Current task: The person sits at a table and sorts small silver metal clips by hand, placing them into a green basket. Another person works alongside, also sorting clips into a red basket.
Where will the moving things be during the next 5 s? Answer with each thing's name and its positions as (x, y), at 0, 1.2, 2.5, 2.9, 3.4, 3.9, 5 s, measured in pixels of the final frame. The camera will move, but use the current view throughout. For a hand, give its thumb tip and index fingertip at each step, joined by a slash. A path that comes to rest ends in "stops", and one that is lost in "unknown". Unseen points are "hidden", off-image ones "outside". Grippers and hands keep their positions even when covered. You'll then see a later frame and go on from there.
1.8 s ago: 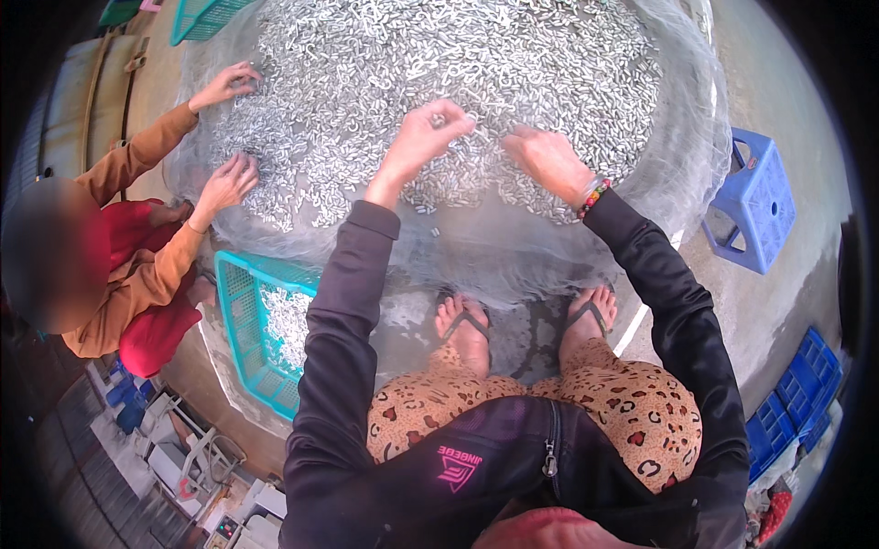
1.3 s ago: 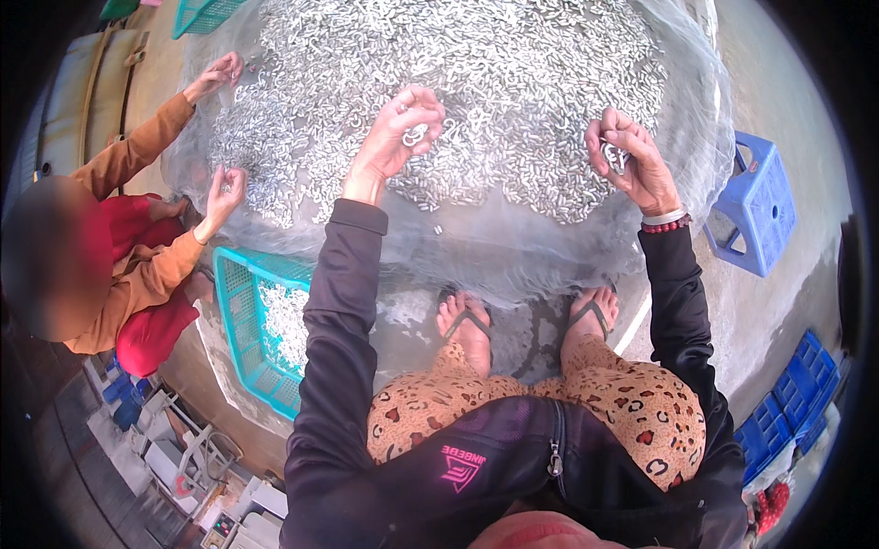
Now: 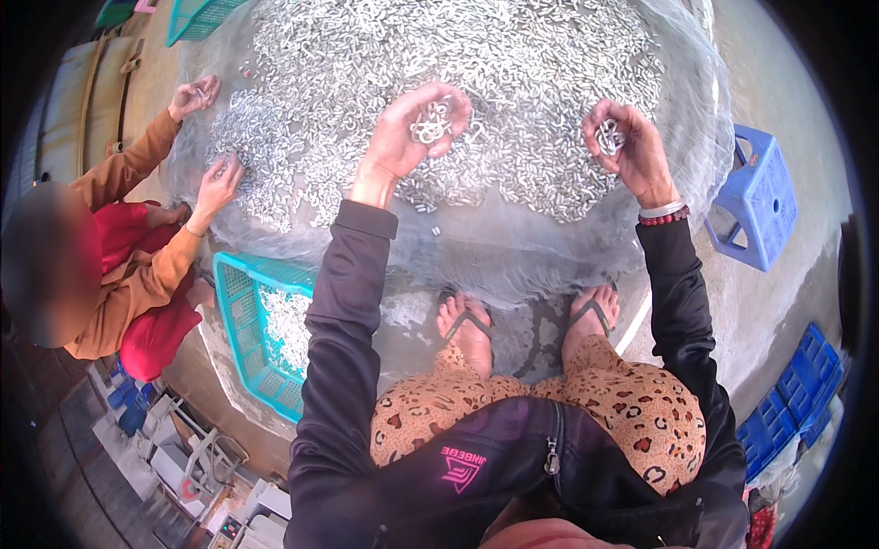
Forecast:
bunch of silver metal clips: (430, 124) (453, 101) (433, 114) hidden hidden hidden (238, 357)
bunch of silver metal clips: (608, 137) (632, 124) (634, 134) (617, 132) (596, 131) (580, 123) hidden
left hand: (435, 83)/(461, 101) (474, 110)/(473, 95) (459, 120)/(446, 117) (454, 84)/(458, 97) (501, 121)/(496, 103) (486, 89)/(488, 87) (222, 341)/(233, 333)
right hand: (601, 113)/(597, 119) (616, 87)/(605, 99) (649, 103)/(641, 127) (524, 126)/(527, 126) (586, 104)/(567, 107) (578, 91)/(548, 75) (540, 103)/(513, 75)

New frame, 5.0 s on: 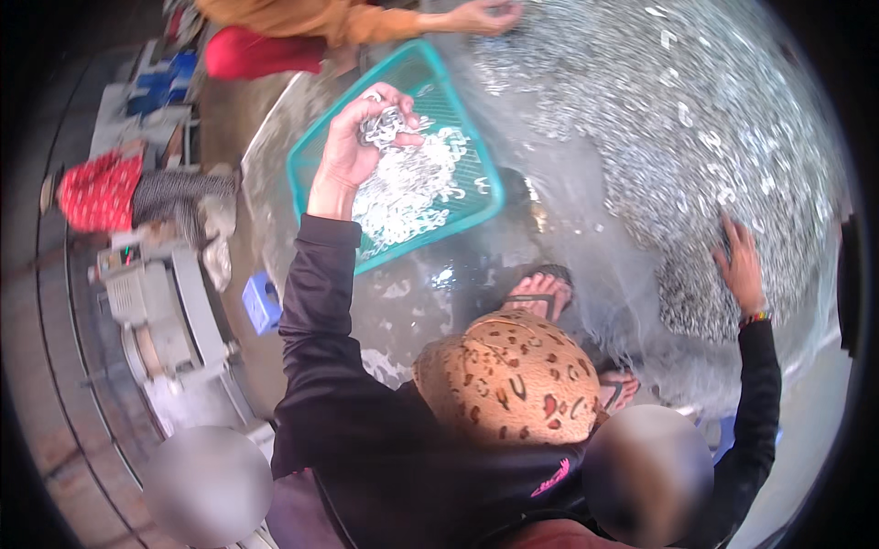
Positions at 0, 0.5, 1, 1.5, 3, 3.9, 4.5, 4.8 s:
left hand: (392, 99)/(405, 106) (641, 171)/(652, 162) (678, 212)/(684, 209) (711, 190)/(712, 184) (714, 209)/(704, 200) (709, 215)/(707, 202) (705, 179)/(691, 177) (590, 251)/(593, 236)
right hand: (721, 246)/(728, 215) (726, 263)/(732, 269) (748, 266)/(746, 251) (717, 296)/(729, 283) (737, 254)/(730, 268) (712, 255)/(717, 254) (749, 261)/(744, 245) (694, 255)/(700, 241)

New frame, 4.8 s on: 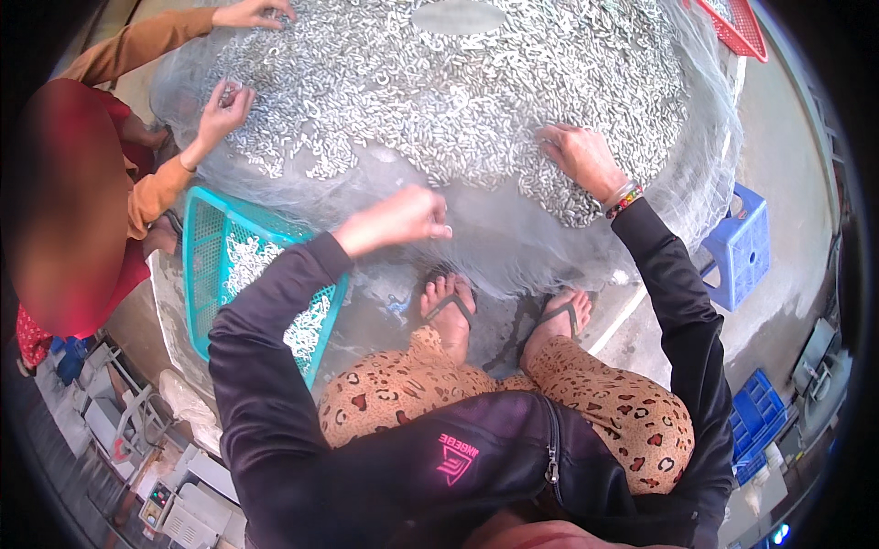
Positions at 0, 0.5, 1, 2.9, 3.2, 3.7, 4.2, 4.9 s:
bunch of silver metal clips: (611, 133) (630, 141) (579, 118) hidden hidden hidden hidden hidden
bunch of silver metal clips: hidden hidden hidden (485, 84) (485, 83) (510, 86) (512, 72) (508, 72)
left hand: (446, 234)/(440, 218) (458, 166)/(461, 164) (464, 115)/(447, 111) (519, 80)/(507, 85) (523, 84)/(508, 96) (544, 85)/(533, 92) (556, 78)/(546, 89) (556, 76)/(550, 75)
right hand: (542, 148)/(539, 130) (634, 118)/(618, 109) (575, 76)/(558, 96) (541, 98)/(541, 86) (543, 102)/(541, 90) (556, 89)/(568, 89) (566, 87)/(579, 85) (568, 97)/(572, 94)

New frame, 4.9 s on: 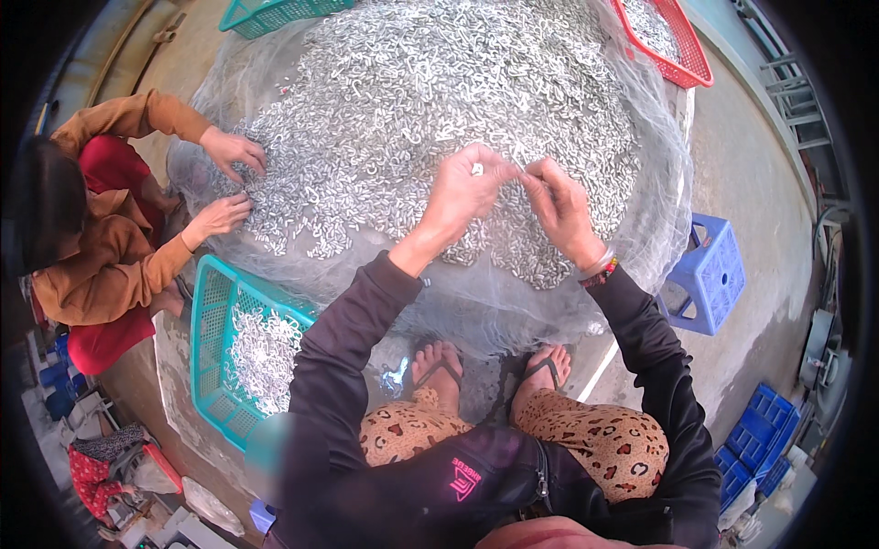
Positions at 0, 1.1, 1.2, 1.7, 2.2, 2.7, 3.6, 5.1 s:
bunch of silver metal clips: (477, 169) hidden hidden hidden hidden hidden (471, 210) hidden
left hand: (512, 167)/(509, 166) (491, 176)/(494, 165) (516, 196)/(521, 175) (511, 188)/(508, 179) (506, 213)/(502, 205) (500, 230)/(499, 221) (472, 202)/(464, 211) (402, 166)/(391, 158)
right hand: (523, 183)/(527, 179) (507, 167)/(505, 180) (533, 183)/(529, 186) (539, 178)/(538, 195) (536, 202)/(533, 216) (535, 212)/(530, 223) (526, 226)/(544, 248) (508, 153)/(515, 137)

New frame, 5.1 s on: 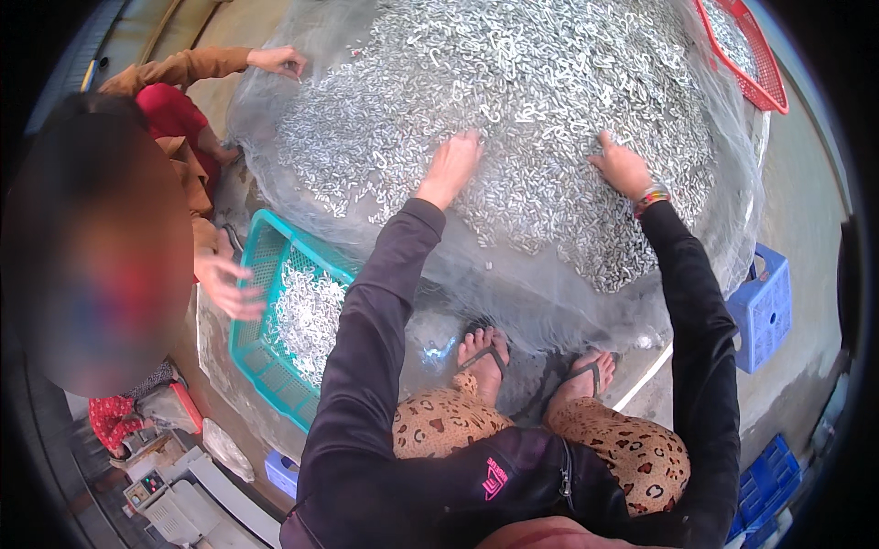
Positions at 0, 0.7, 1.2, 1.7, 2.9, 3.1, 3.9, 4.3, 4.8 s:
bunch of silver metal clips: hidden hidden hidden hidden hidden hidden (504, 145) (493, 161) (505, 156)
bunch of silver metal clips: hidden hidden hidden hidden hidden hidden (617, 170) (609, 179) (594, 179)
left hand: (487, 150)/(475, 140) (550, 158)/(533, 171) (569, 147)/(566, 156) (556, 186)/(575, 186) (483, 183)/(455, 138) (529, 178)/(498, 125) (526, 147)/(518, 138) (490, 144)/(502, 130) (517, 190)/(506, 184)
right hand: (593, 153)/(601, 137) (566, 206)/(579, 189) (574, 172)/(568, 173) (573, 182)/(558, 154) (606, 172)/(619, 135) (588, 163)/(602, 120) (621, 171)/(611, 155) (618, 169)/(601, 161) (611, 169)/(596, 158)

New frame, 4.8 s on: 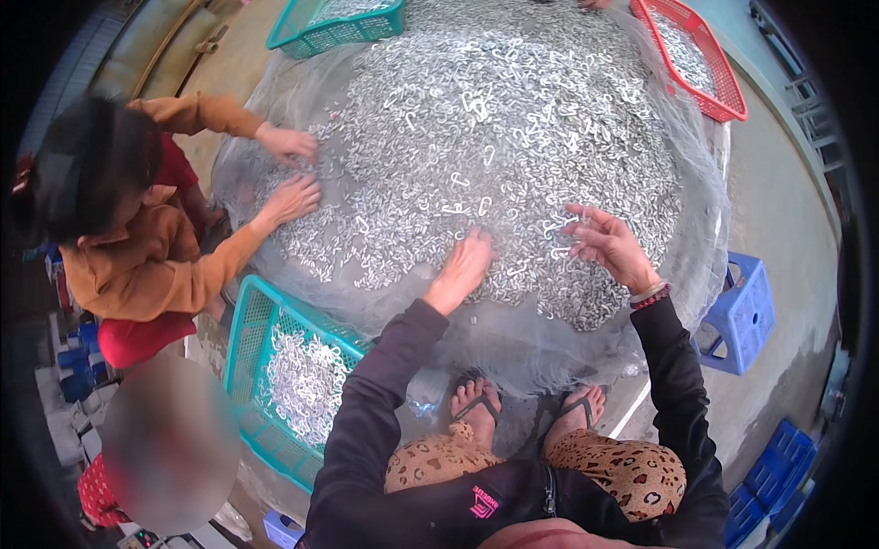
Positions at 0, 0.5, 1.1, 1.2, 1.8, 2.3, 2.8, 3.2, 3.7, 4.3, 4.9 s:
bunch of silver metal clips: (482, 221) (494, 215) (503, 220) (505, 221) (516, 227) hidden hidden hidden (504, 246) (528, 239) (549, 234)
bunch of silver metal clips: (566, 233) (585, 236) (583, 236) (583, 236) (582, 236) (587, 241) (589, 249) (574, 244) (579, 258) (609, 253) (642, 248)
left hand: (495, 249)/(484, 244) (494, 216)/(500, 211) (497, 237)/(499, 228) (496, 235)/(495, 228) (516, 215)/(526, 215) (548, 226)/(543, 221) (533, 233)/(538, 236) (523, 271)/(510, 263) (504, 232)/(527, 232) (545, 252)/(540, 247) (572, 250)/(571, 243)
right hand: (581, 223)/(567, 213) (581, 222)/(568, 236) (573, 243)/(571, 227) (567, 242)/(567, 230) (592, 238)/(579, 234) (600, 238)/(590, 208) (594, 231)/(577, 217) (584, 244)/(582, 210) (584, 244)/(575, 239) (596, 231)/(594, 230) (648, 227)/(632, 225)

